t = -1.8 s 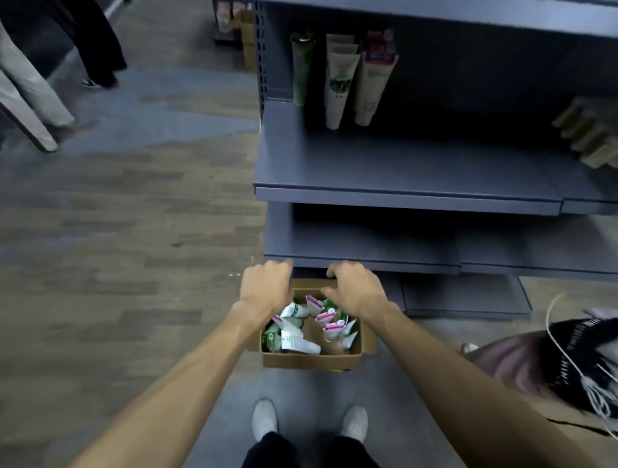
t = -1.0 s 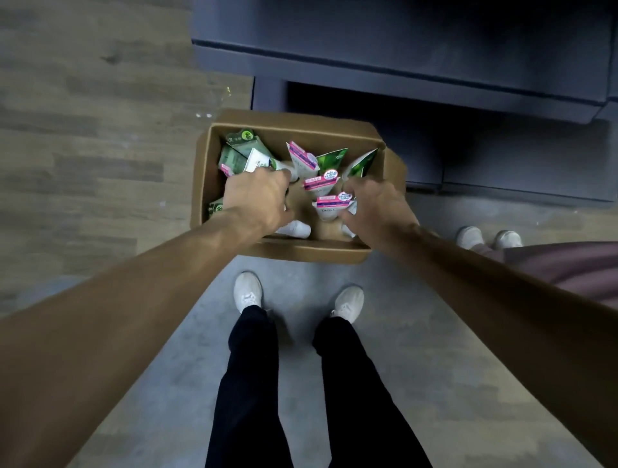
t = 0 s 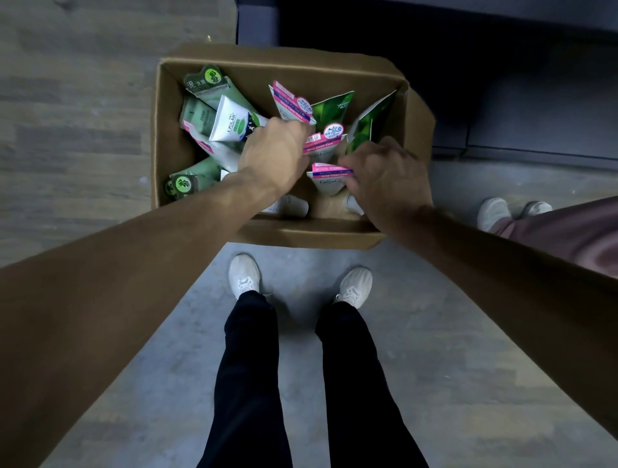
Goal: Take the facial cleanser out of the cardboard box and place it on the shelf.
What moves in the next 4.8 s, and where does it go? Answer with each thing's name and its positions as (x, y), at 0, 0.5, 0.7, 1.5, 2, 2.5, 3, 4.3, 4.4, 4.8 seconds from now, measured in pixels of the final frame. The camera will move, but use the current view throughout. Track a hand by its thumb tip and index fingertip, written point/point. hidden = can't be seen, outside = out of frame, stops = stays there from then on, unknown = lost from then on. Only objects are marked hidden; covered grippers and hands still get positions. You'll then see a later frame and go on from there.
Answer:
white cleanser tube with pink and blue top: (323, 147) (299, 156) (288, 153) hidden hidden hidden hidden hidden hidden hidden
left hand: (301, 152)/(305, 139) (289, 157)/(280, 157) (276, 151)/(268, 151) unknown

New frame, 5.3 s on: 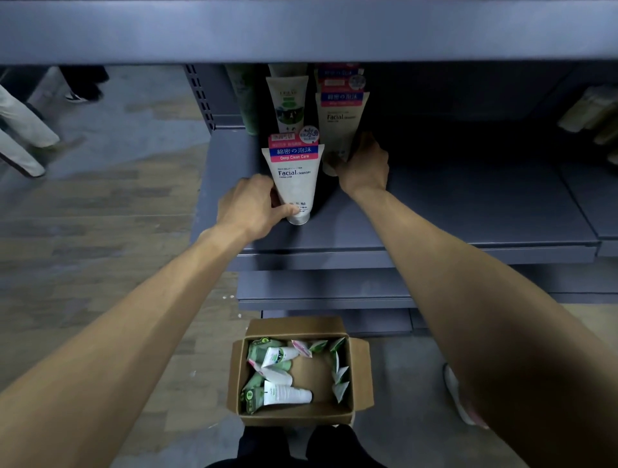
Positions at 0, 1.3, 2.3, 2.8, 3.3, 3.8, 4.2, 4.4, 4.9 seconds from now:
white cleanser tube with pink and blue top: (295, 178) (333, 163) (345, 147) (344, 146) (342, 136) stops
white cleanser tube with pink and blue top: (340, 125) (347, 96) (347, 96) (347, 96) (327, 95) (321, 115) (317, 111) stops
left hand: (297, 209)/(278, 201) (332, 191)/(314, 180) (343, 176)/(321, 160) (341, 176)/(318, 159) (345, 172)/(321, 152) (319, 163)/(301, 174) (321, 154)/(303, 151) (315, 147)/(302, 150) (319, 136)/(306, 139)
right hand: (327, 154)/(351, 143) (396, 194)/(407, 180) (401, 209)/(410, 189) (393, 217)/(412, 190) (395, 217)/(413, 193) (360, 178)/(374, 149) (358, 158)/(362, 127) (381, 154)/(370, 128) (374, 74)/(365, 77)

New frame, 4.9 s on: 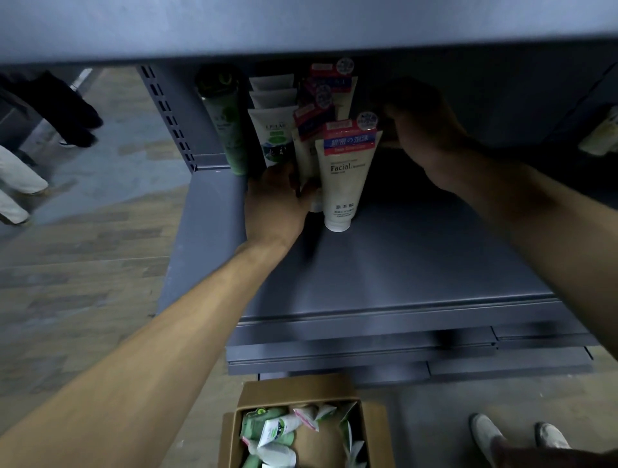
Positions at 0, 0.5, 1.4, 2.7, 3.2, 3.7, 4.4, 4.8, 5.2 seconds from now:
white cleanser tube with pink and blue top: (345, 175) (344, 175) (403, 168) (403, 169) (403, 169) (403, 169) (401, 181) (397, 191) (363, 199)
white cleanser tube with pink and blue top: (310, 145) (314, 146) (266, 179) (262, 178) (265, 176) (303, 174) (338, 163) (340, 160) (337, 136)
left hand: (315, 174)/(300, 178) (314, 173)/(303, 172) (263, 197)/(255, 196) (259, 198)/(252, 194) (259, 197)/(254, 195) (296, 192)/(285, 191) (325, 178)/(314, 180) (327, 177)/(314, 178) (321, 187)/(308, 181)
right hand: (378, 102)/(366, 105) (345, 189)/(346, 159) (406, 175)/(406, 148) unknown

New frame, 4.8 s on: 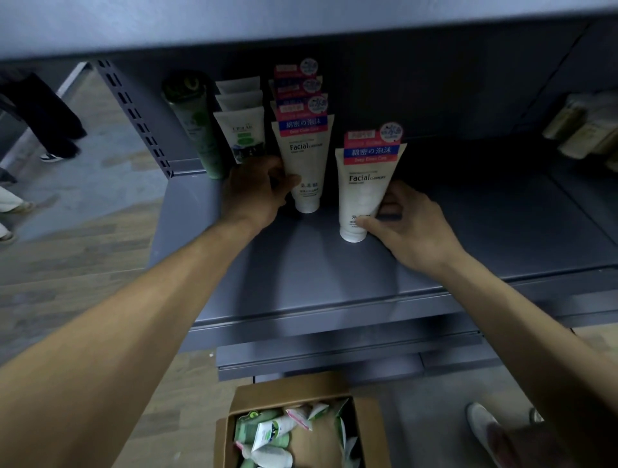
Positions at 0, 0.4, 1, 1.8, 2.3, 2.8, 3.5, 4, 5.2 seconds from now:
white cleanser tube with pink and blue top: (365, 184) (332, 194) (310, 181) stops
white cleanser tube with pink and blue top: (304, 156) (302, 128) stops
green cleanser tube with white cap: (318, 411) (318, 411) (318, 411) (318, 411) (318, 411) (318, 411) (318, 411) (323, 409) (306, 423)
left hand: (298, 175)/(286, 177) (292, 184)/(280, 180) (239, 250)/(235, 239) outside/(205, 424) outside outside outside (316, 432)/(314, 416) (295, 443)/(288, 424)
right hand: (355, 218)/(368, 192) (329, 227)/(340, 202) (309, 210)/(321, 184) (325, 430)/(338, 362) outside outside outside/(364, 464) (334, 439)/(345, 431) (354, 444)/(356, 429)

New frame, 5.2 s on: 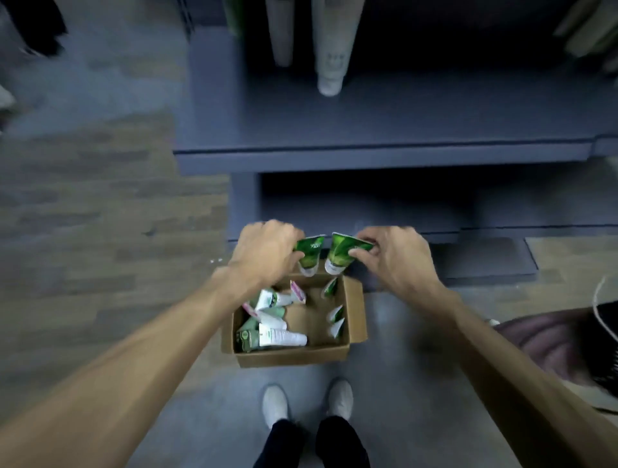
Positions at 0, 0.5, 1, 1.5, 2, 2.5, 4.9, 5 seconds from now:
green cleanser tube with white cap: (309, 254) (260, 132) (243, 90) (357, 84) (377, 68) (378, 63) (386, 40) (388, 40)
green cleanser tube with white cap: (343, 253) (354, 131) (369, 81) (446, 71) (437, 61) (435, 55) outside outside
left hand: (304, 247)/(298, 238) (244, 119)/(236, 113) (226, 64)/(206, 55) (350, 68)/(336, 54) (369, 55)/(359, 38) (365, 74)/(349, 54) (388, 83)/(369, 85) (389, 82)/(371, 85)
right hand: (351, 246)/(353, 240) (374, 111)/(379, 100) (390, 48)/(394, 33) (463, 48)/(462, 32) (447, 43)/(446, 30) (442, 82)/(450, 56) (383, 13)/(387, 9) (393, 21)/(395, 18)

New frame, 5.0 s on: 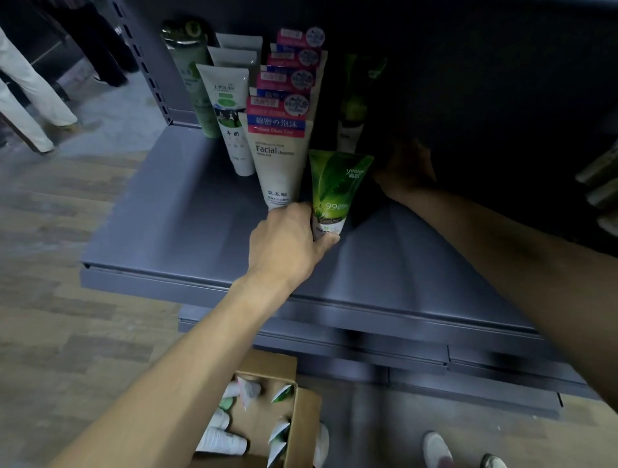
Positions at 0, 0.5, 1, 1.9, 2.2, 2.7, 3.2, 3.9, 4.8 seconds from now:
green cleanser tube with white cap: (335, 192) (363, 143) (360, 116) (356, 111) (356, 125) (356, 125) (356, 125) hidden hidden
left hand: (337, 231)/(317, 229) (354, 184)/(333, 162) (345, 157)/(331, 145) (345, 157)/(330, 142) (354, 218)/(347, 193) (244, 292)/(235, 265) (152, 406)/(159, 372) (187, 462)/(188, 436) (202, 454)/(210, 432)
right hand: (363, 157)/(371, 150) (412, 201)/(420, 181) (413, 211)/(430, 181) (412, 210)/(429, 181) (403, 218)/(414, 187) (312, 290)/(327, 256) (200, 422)/(228, 387) (253, 435)/(257, 416) (249, 433)/(238, 409)

